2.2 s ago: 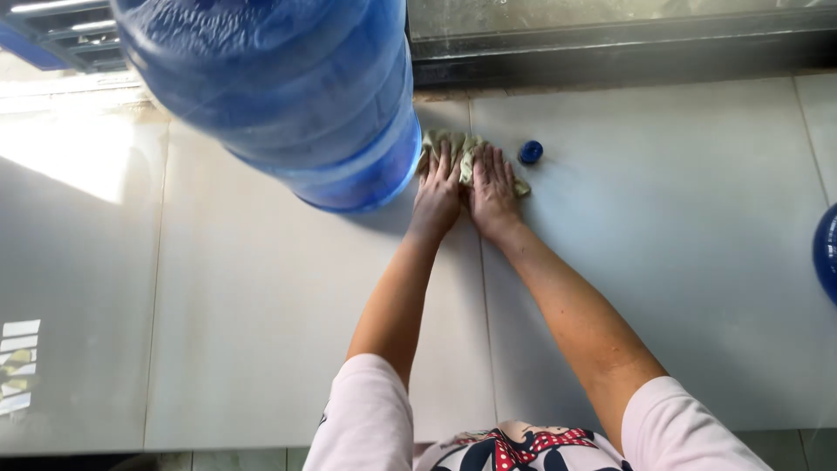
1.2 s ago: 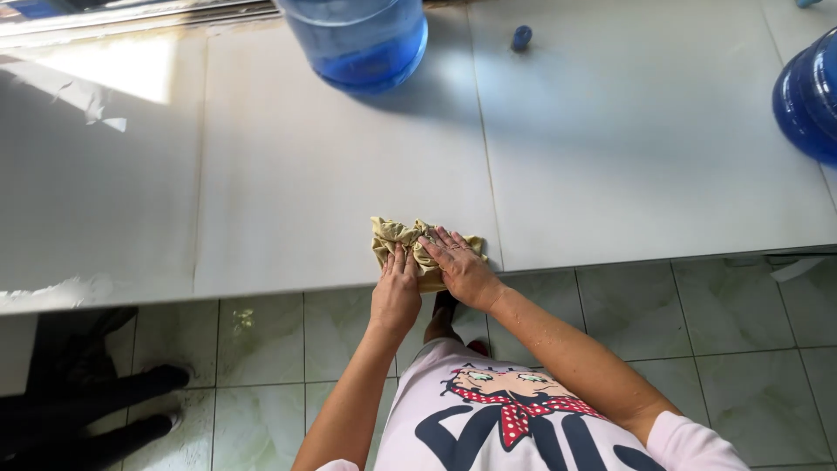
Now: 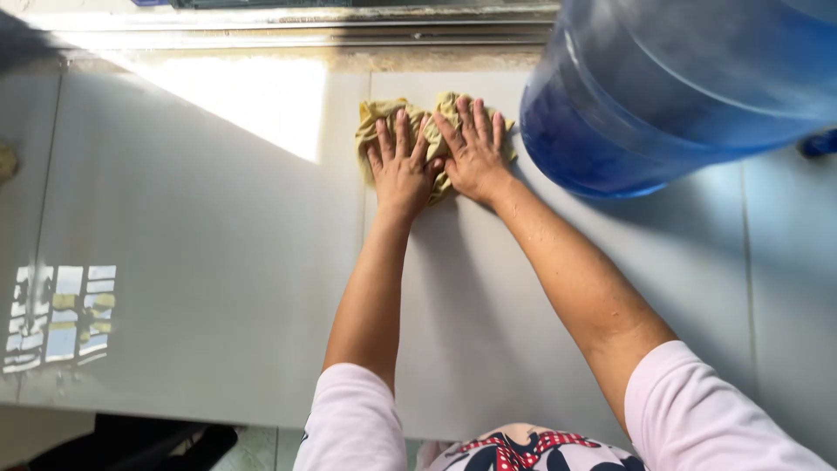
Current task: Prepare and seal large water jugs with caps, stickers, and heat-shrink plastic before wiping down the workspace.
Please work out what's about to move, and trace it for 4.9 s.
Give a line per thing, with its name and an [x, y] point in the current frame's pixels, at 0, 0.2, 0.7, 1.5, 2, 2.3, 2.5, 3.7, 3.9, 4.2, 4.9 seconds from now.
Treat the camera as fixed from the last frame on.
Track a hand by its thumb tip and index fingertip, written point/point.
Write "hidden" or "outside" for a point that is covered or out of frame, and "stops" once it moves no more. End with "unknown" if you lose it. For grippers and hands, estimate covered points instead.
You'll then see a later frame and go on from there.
yellow cleaning cloth: [430, 141] [439, 104] [412, 208] [258, 275] [319, 64] [315, 23] [272, 169] [325, 46] [362, 149] [370, 223] [423, 11]
left hand: [441, 163]/[425, 122] [446, 124]/[436, 83] [416, 243]/[410, 204] [275, 299]/[245, 270] [339, 99]/[318, 64] [334, 64]/[324, 36] [288, 198]/[270, 168] [341, 87]/[329, 55] [375, 194]/[361, 155] [384, 278]/[374, 226] [415, 23]/[412, 3]
right hand: [441, 164]/[437, 115] [451, 124]/[447, 76] [424, 250]/[421, 202] [277, 304]/[248, 273] [346, 96]/[315, 64] [347, 56]/[307, 21] [301, 192]/[263, 167] [354, 88]/[329, 56] [383, 188]/[360, 159] [398, 277]/[380, 239] [431, 23]/[420, 8]

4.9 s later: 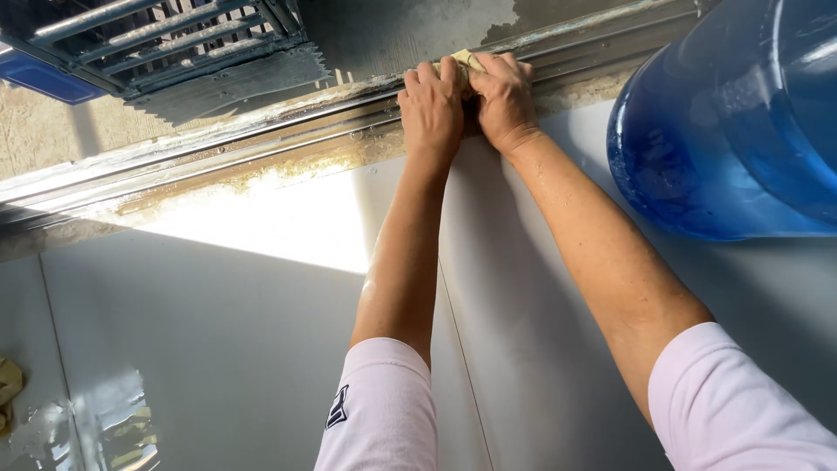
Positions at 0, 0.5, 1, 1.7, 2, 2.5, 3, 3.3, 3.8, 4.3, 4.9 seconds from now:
yellow cleaning cloth: [463, 72] [463, 13] [460, 118] [584, 456] [557, 356] [509, 172] [491, 351] outside outside [652, 315] [679, 399]
left hand: [454, 87]/[447, 65] [441, 33]/[435, 28] [465, 161]/[451, 95] outside/[567, 451] [561, 391]/[549, 348] [510, 197]/[494, 153] [500, 383]/[488, 343] outside outside [655, 351]/[646, 307] [683, 441]/[677, 397]
right hand: [476, 85]/[460, 69] [465, 22]/[459, 10] [491, 157]/[476, 107] outside/[594, 469] [569, 397]/[563, 354] [521, 200]/[506, 155] [527, 389]/[502, 369] outside outside [653, 350]/[655, 303] [712, 459]/[708, 426]

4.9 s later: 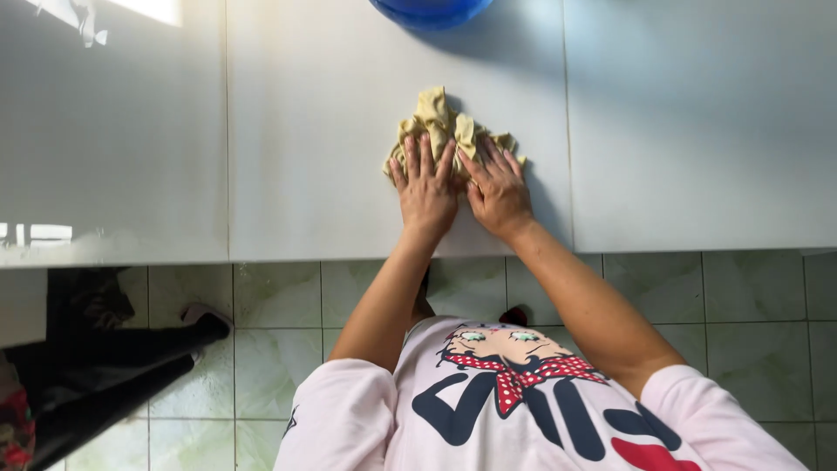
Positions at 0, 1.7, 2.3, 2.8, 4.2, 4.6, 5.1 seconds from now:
yellow cleaning cloth: [449, 136] [560, 4] [540, 126] [628, 221] [641, 0] [667, 132] [758, 152]
left hand: [460, 179]/[452, 139] outside [522, 173]/[518, 148] [607, 232]/[610, 215] [633, 28]/outside [654, 171]/[663, 151] [760, 200]/[770, 175]

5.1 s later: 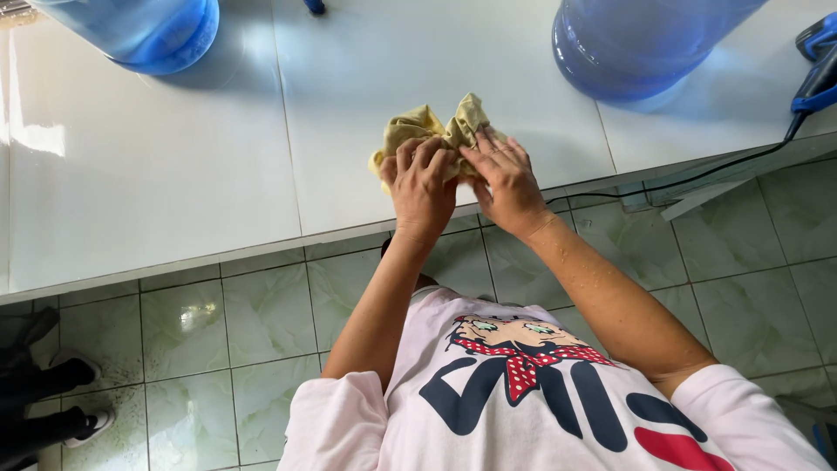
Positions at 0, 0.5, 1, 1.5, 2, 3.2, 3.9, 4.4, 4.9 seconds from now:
yellow cleaning cloth: [438, 139] [445, 134] outside outside [434, 68] [422, 17] outside [313, 10] [452, 123]
left hand: [459, 178]/[450, 156] [445, 143]/[430, 117] outside outside [437, 93]/[418, 65] [418, 30]/[417, 8] outside [313, 51]/[311, 39] [450, 159]/[448, 140]
right hand: [473, 179]/[464, 148] [450, 149]/[459, 106] [420, 1]/outside outside [445, 95]/[446, 55] [426, 35]/[427, 2] outside [322, 52]/[312, 17] [462, 161]/[458, 125]

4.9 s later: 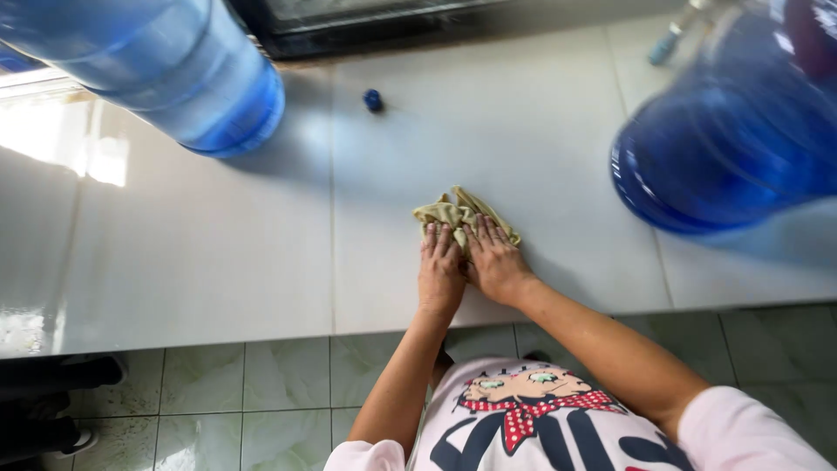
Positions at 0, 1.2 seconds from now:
yellow cleaning cloth: [463, 222] [512, 176]
left hand: [457, 259]/[456, 239] [510, 185]/[516, 163]
right hand: [469, 263]/[469, 225] [515, 190]/[531, 153]

